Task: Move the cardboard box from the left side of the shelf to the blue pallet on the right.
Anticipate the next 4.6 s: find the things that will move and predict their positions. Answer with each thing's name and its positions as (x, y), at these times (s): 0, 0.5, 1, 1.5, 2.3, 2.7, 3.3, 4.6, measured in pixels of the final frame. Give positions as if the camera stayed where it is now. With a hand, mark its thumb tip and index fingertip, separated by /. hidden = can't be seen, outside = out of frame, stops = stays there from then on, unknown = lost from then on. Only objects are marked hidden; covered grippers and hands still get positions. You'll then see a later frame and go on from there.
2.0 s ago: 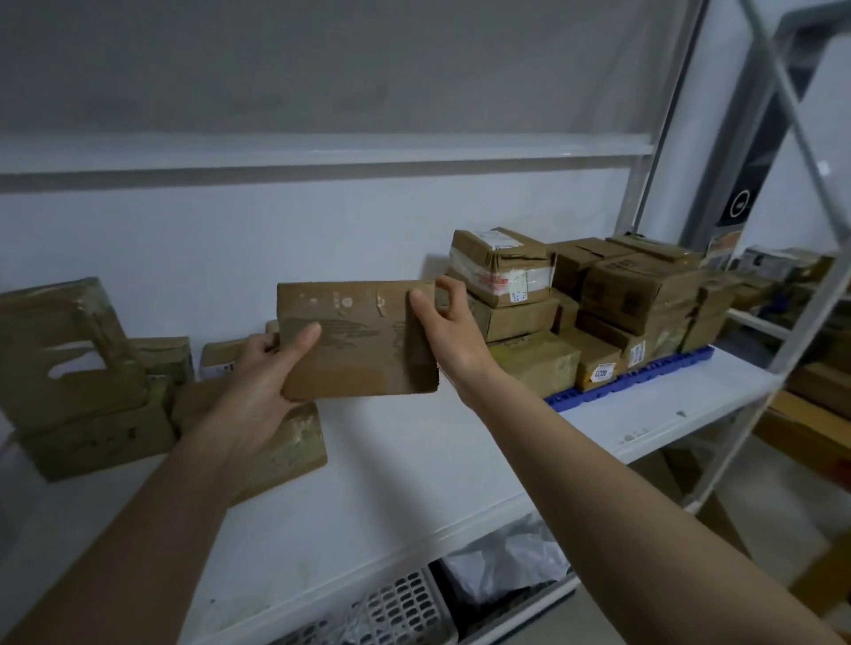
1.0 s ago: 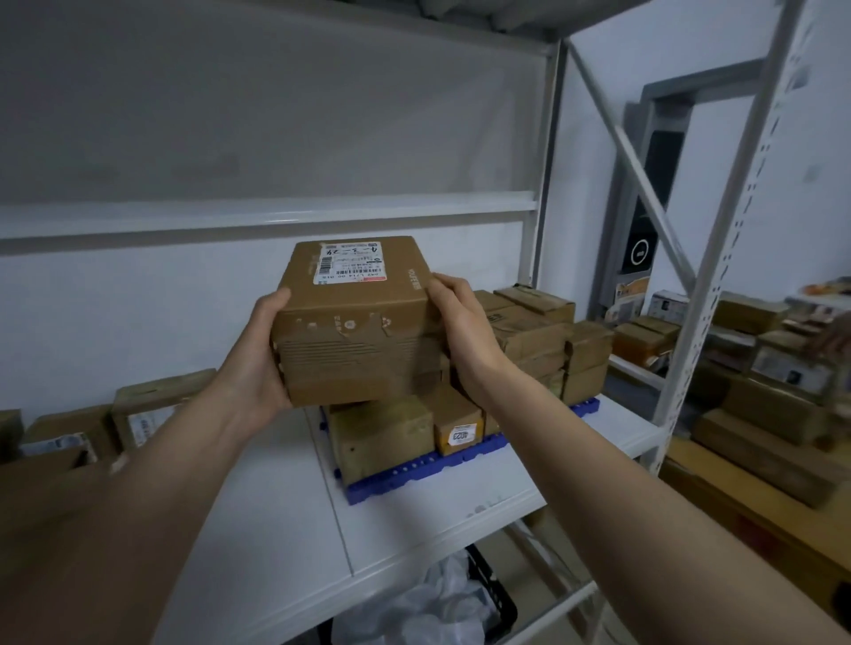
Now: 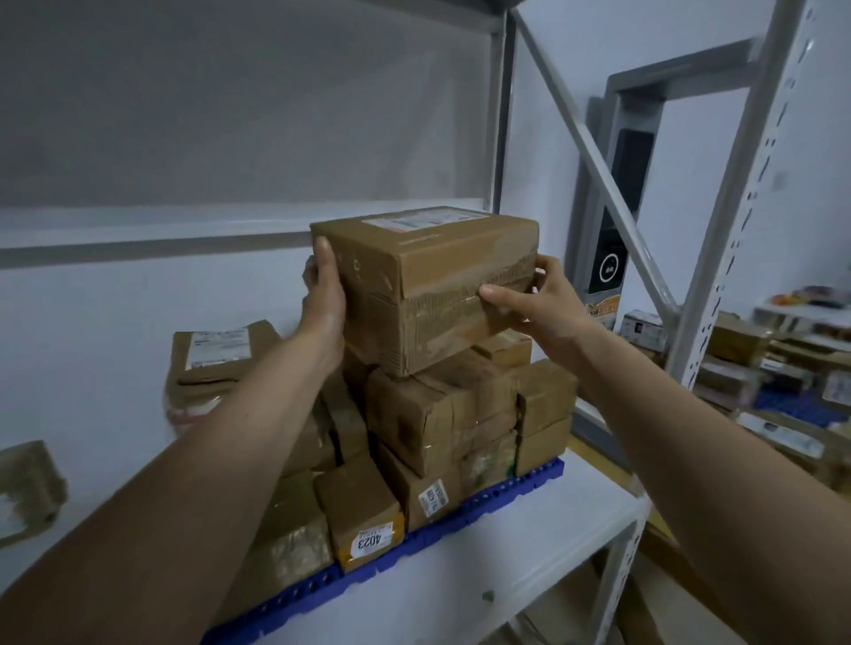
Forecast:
large brown box with white shipping label: (425, 286) (452, 285) (459, 295) (468, 297) (477, 293) (409, 311) stops
left hand: (316, 239)/(327, 257) (374, 252)/(385, 268) (383, 266)/(424, 283) (391, 288)/(416, 307) (393, 256)/(391, 274) (328, 321)/(312, 316) (95, 628)/(41, 608) outside
right hand: (481, 293)/(514, 261) (489, 295)/(519, 270) (489, 306)/(510, 286) (492, 306)/(491, 298) (470, 287)/(482, 233) (371, 344)/(353, 300) (100, 630)/(64, 548) outside

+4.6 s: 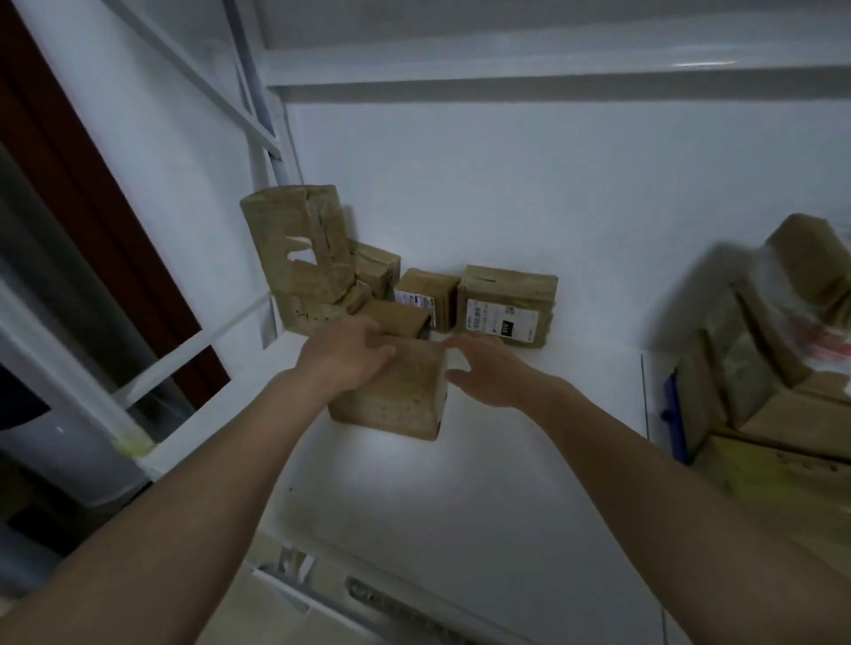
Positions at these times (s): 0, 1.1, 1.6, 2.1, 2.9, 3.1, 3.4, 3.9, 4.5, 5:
small flat box with black tape: (396, 319) (408, 324) (459, 285) (607, 360) outside outside outside outside outside outside
left hand: (392, 340)/(382, 326) (373, 323)/(372, 332) (399, 275)/(401, 292) (523, 342)/(526, 362) outside outside outside outside outside (709, 524)/(663, 470)
right hand: (443, 370)/(440, 345) (423, 323)/(423, 332) (485, 299)/(490, 272) (670, 418)/(691, 357) outside outside outside outside outside (806, 530)/(779, 472)

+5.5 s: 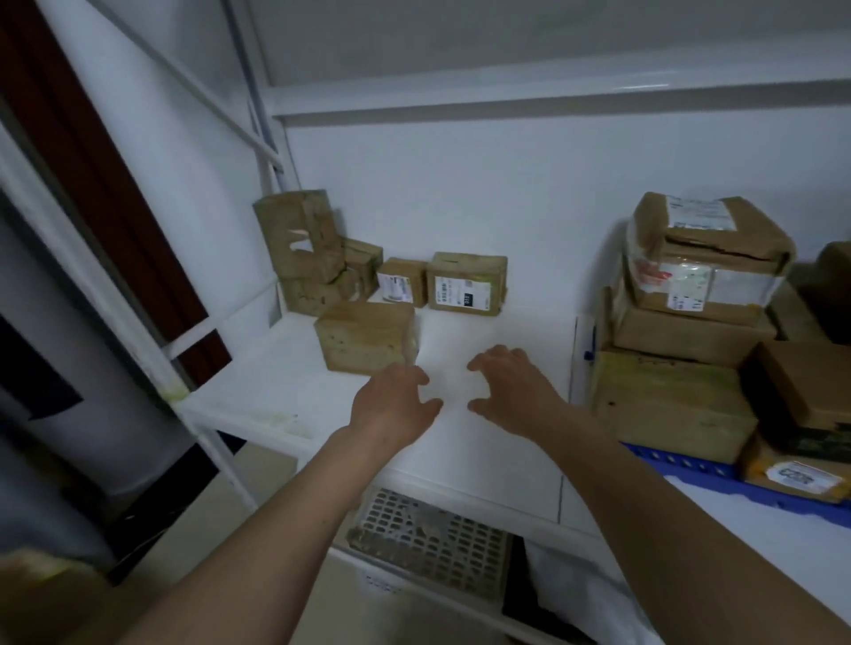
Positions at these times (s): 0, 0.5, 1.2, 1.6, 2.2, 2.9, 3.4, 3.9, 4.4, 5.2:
taped box with torn white label remnants: (300, 235) (300, 235) (300, 235) (300, 235) (300, 235) (297, 230) (322, 202) (401, 208) (470, 273) (686, 438)
left hand: (441, 393)/(426, 370) (308, 383)/(302, 364) (294, 375)/(292, 361) (328, 314)/(328, 304) (375, 286)/(373, 276) (292, 239)/(264, 235) (310, 230)/(301, 212) (379, 222)/(378, 210) (445, 261)/(445, 252) (644, 417)/(652, 394)
right hand: (466, 400)/(467, 358) (328, 392)/(342, 360) (309, 375)/(322, 352) (356, 314)/(356, 308) (381, 292)/(390, 277) (311, 260)/(324, 246) (336, 229)/(356, 212) (410, 233)/(429, 220) (483, 284)/(501, 263) (776, 457)/(812, 458)

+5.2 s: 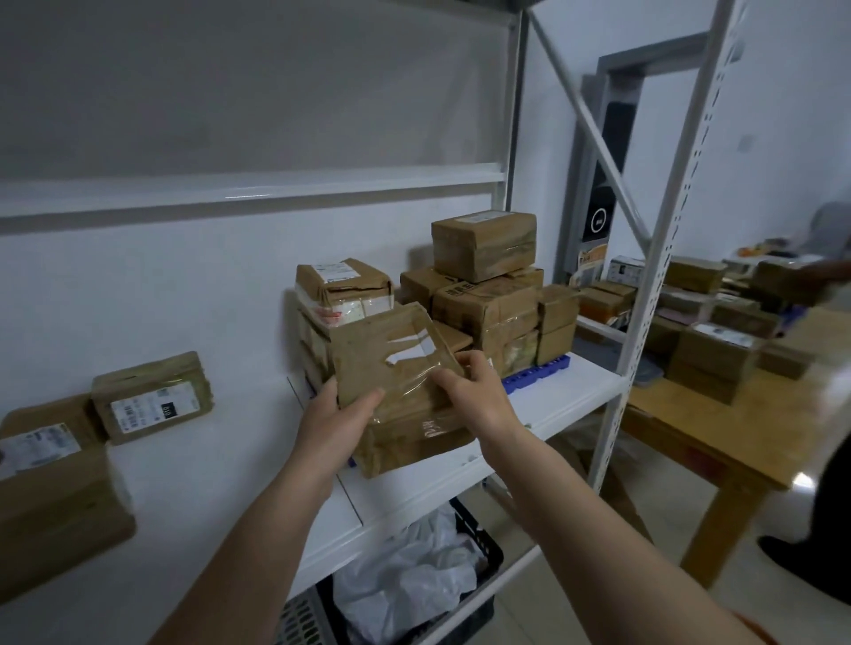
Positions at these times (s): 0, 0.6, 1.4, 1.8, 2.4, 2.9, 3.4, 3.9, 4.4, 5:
taped box with torn white label remnants: (399, 386) (468, 329) (437, 216) (417, 255) (408, 274) (404, 233) (377, 256) (345, 362) (358, 382) (356, 357)
left hand: (377, 384)/(373, 371) (464, 316)/(436, 305) (432, 224)/(411, 198) (416, 252)/(397, 238) (416, 266)/(389, 254) (417, 212)/(392, 208) (349, 228)/(358, 231) (283, 317)/(333, 321) (303, 331)/(340, 347) (347, 312)/(323, 315)
right hand: (433, 367)/(443, 361) (500, 299)/(505, 298) (469, 192)/(472, 186) (446, 223)/(444, 220) (443, 243)/(439, 239) (444, 210)/(446, 207) (432, 200)/(432, 213) (395, 307)/(388, 316) (404, 333)/(400, 333) (398, 295)/(404, 297)

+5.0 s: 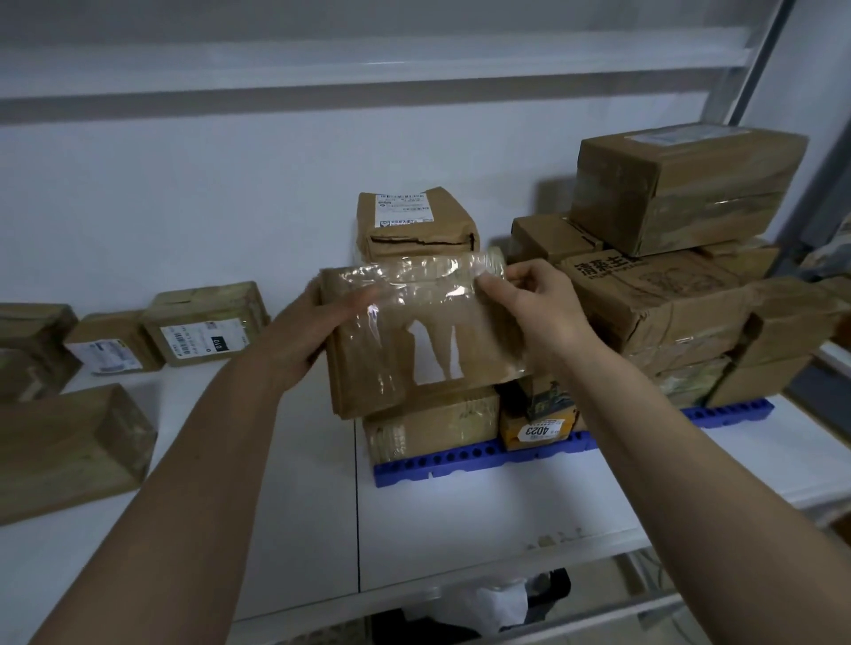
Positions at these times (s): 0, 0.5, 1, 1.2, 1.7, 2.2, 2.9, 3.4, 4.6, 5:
long taped box with handwritten numbers: (20, 376) (20, 376) (20, 376) (20, 376) (20, 376) (20, 376) (20, 376) (20, 376) (20, 376) outside
left hand: (381, 297)/(367, 281) (394, 339)/(362, 293) (396, 342)/(385, 321) (391, 341)/(379, 320) (387, 342)/(365, 311) (292, 312)/(281, 303) (113, 548)/(74, 506) outside outside outside
right hand: (479, 274)/(493, 276) (487, 272)/(488, 286) (481, 275)/(479, 290) (484, 274)/(484, 283) (477, 276)/(498, 262) (365, 330)/(350, 293) (182, 562)/(162, 477) outside outside outside/(2, 361)

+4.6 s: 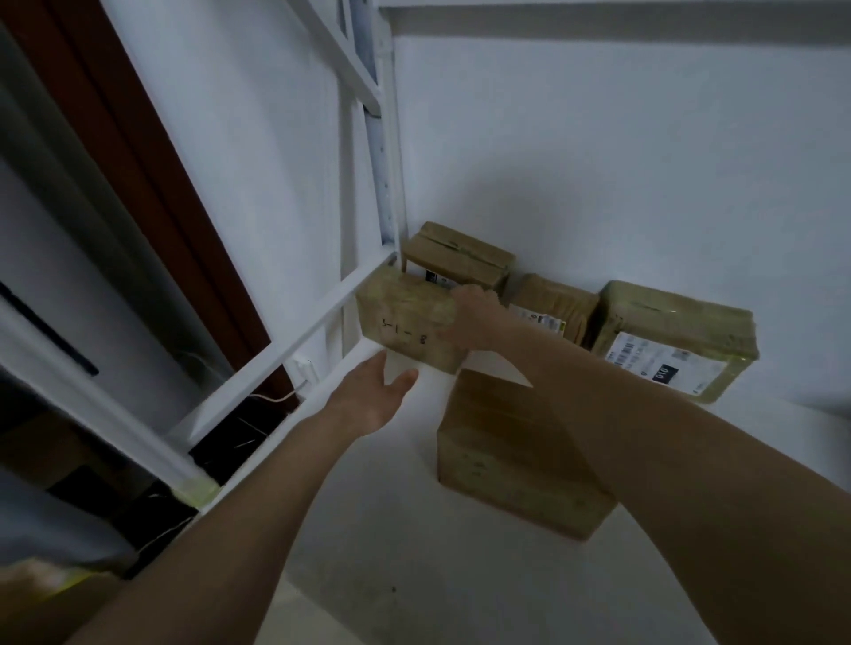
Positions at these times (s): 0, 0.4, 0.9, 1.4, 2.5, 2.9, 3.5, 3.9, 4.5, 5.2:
long taped box with handwritten numbers: (412, 319) (420, 324) (441, 344) (497, 279) outside hidden hidden hidden outside outside
left hand: (416, 365)/(384, 346) (425, 341)/(399, 331) (411, 318)/(398, 325) (440, 272)/(420, 265) unknown
right hand: (433, 327)/(451, 308) (440, 337)/(462, 301) (472, 337)/(494, 322) (596, 284)/(604, 245) unknown

